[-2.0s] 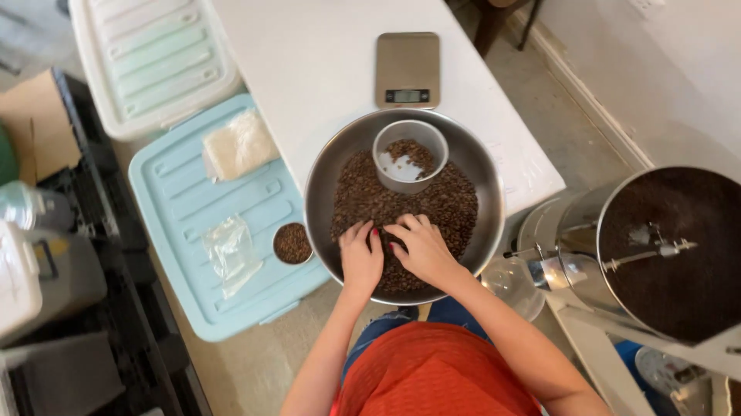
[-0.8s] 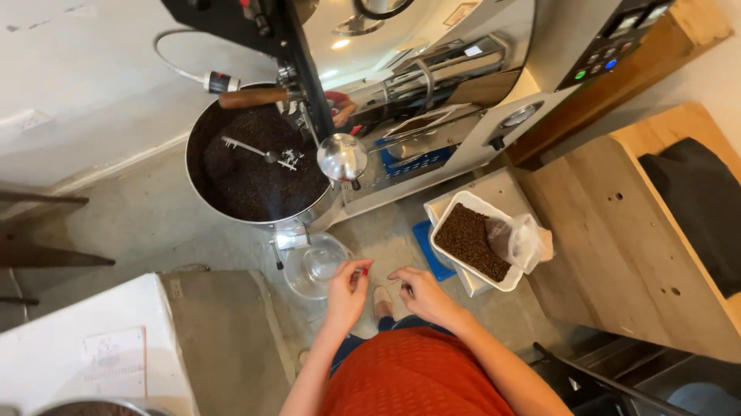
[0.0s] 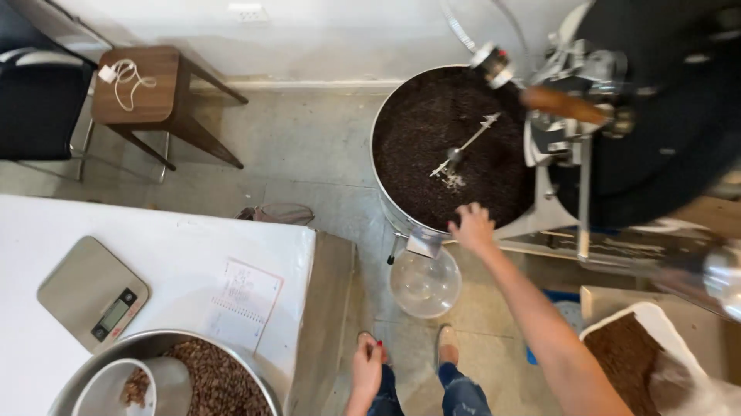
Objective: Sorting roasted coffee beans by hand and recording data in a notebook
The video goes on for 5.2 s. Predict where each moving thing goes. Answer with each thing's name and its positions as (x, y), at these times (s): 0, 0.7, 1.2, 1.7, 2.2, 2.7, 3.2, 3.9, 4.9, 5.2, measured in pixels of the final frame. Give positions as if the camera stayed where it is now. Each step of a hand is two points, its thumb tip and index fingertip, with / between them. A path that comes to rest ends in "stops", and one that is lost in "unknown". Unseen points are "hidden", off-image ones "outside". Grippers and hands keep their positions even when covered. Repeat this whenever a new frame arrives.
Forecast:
clear plastic bucket: (425, 281) (425, 281) (425, 281) (425, 281) (425, 281) (410, 282) (406, 282) (406, 291) stops
left hand: (379, 347)/(376, 350) (379, 353)/(378, 354) (386, 357)/(383, 358) (409, 369)/(403, 362) (405, 324)/(394, 324) (386, 305)/(388, 308) (381, 301)/(382, 301) (382, 326)/(380, 316) (390, 373)/(387, 367) (392, 397)/(393, 383)
right hand: (448, 223)/(457, 210) (423, 200)/(429, 205) (438, 172)/(443, 183) (448, 197)/(446, 195) (417, 251)/(411, 253) (413, 258)/(412, 254) (412, 256)/(414, 259) (424, 254)/(422, 256) (395, 332)/(398, 322) (415, 367)/(409, 363)

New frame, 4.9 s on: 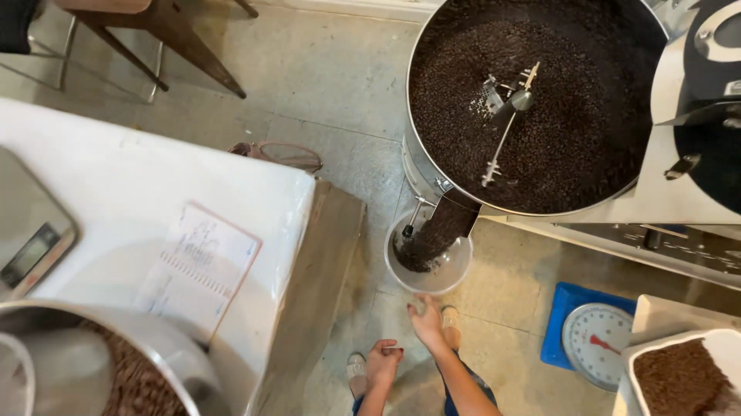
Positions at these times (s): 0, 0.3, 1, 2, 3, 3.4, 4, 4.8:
left hand: (399, 350)/(396, 342) (401, 383)/(404, 366) outside outside outside outside outside outside
right hand: (411, 304)/(415, 293) (431, 349)/(424, 343) outside outside outside outside outside outside

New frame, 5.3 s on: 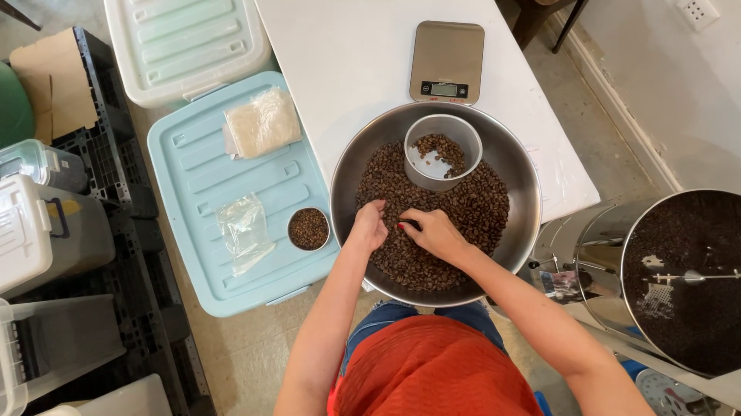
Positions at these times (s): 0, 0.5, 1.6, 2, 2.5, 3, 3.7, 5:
right hand: (406, 221)/(399, 218) (423, 218)/(412, 225) (425, 227)/(416, 236) (409, 240)/(401, 240) (404, 244)/(397, 247) (416, 238)/(406, 239) (457, 201)/(443, 198) (434, 228)/(426, 221)

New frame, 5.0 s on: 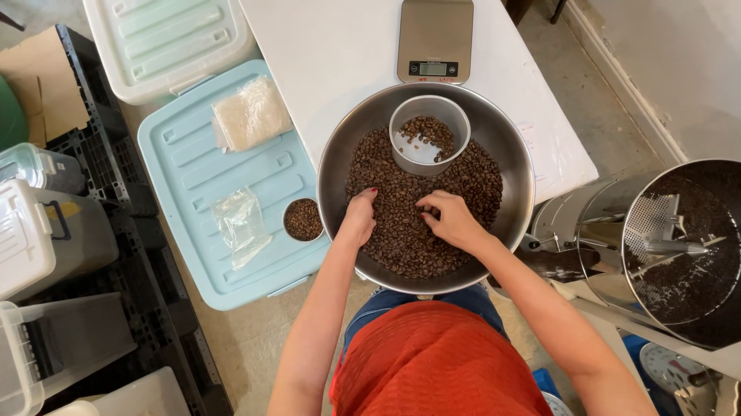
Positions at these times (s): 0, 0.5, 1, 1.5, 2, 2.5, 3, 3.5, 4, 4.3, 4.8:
large steel bowl of coffee beans: (425, 188) (425, 188) (425, 188) (424, 190) (398, 202) (388, 224) (391, 223) (396, 182) (396, 186) (398, 190) (394, 196)
black pen: hidden hidden hidden hidden hidden hidden hidden hidden hidden (452, 191) (504, 171)
left hand: (375, 189)/(371, 190) (375, 191)/(373, 191) (379, 190)/(377, 187) (456, 228)/(438, 197) (458, 281)/(460, 267) (444, 309)/(447, 294) (452, 302)/(449, 297) (448, 256)/(444, 256) (456, 268)/(451, 251) (458, 280)/(457, 271) (487, 277)/(482, 264)
right hand: (425, 213)/(417, 206) (417, 220)/(411, 213) (417, 213)/(417, 211) (492, 152)/(512, 120) (490, 216)/(488, 197) (512, 209)/(507, 190) (478, 185)/(473, 174) (487, 156)/(489, 148) unknown

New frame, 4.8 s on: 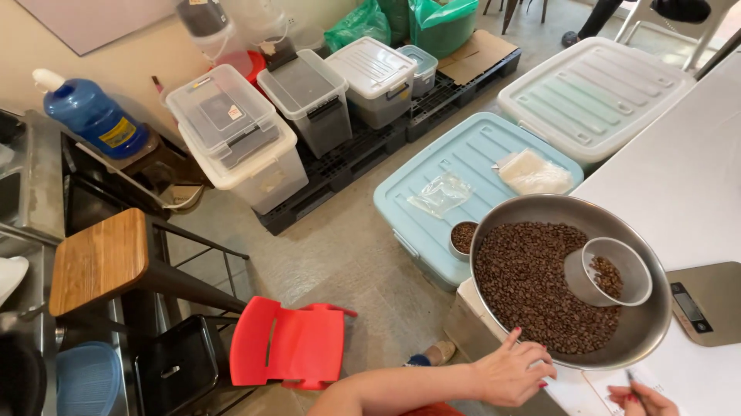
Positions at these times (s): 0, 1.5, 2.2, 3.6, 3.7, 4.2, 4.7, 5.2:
black pen: (639, 394) outside outside outside stops
left hand: (540, 384)/(551, 375) outside/(532, 408) outside outside stops
right hand: (626, 393)/(625, 378) (554, 396)/(547, 375) outside (681, 413)/outside (682, 414)/outside outside outside outside

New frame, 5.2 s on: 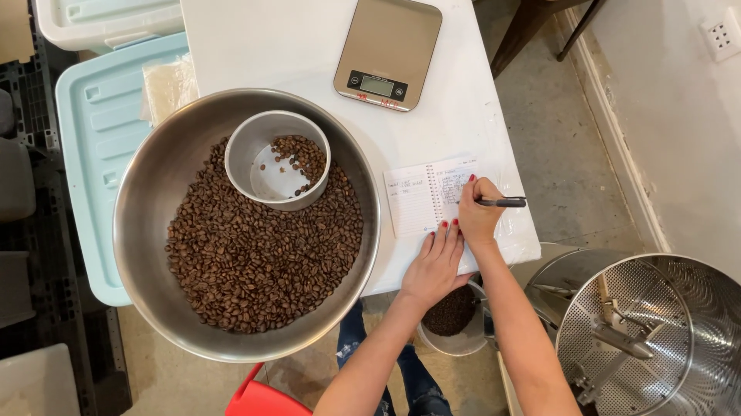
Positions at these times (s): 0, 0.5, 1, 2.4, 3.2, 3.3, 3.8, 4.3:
black pen: (494, 202) (502, 206) (515, 202) (507, 206) (510, 206) (523, 202) (474, 191) (413, 207)
left hand: (473, 274)/(460, 236) (474, 274)/(460, 236) (473, 272)/(461, 234) (474, 271)/(461, 233) (474, 271)/(462, 233) (475, 271)/(462, 232) (467, 274)/(447, 234) (447, 259)/(412, 220)
right hand: (474, 178)/(474, 205) (479, 178)/(476, 205) (489, 175)/(489, 201) (490, 177)/(488, 203) (494, 176)/(490, 203) (499, 175)/(496, 200) (466, 204)/(467, 197) (415, 219)/(416, 203)

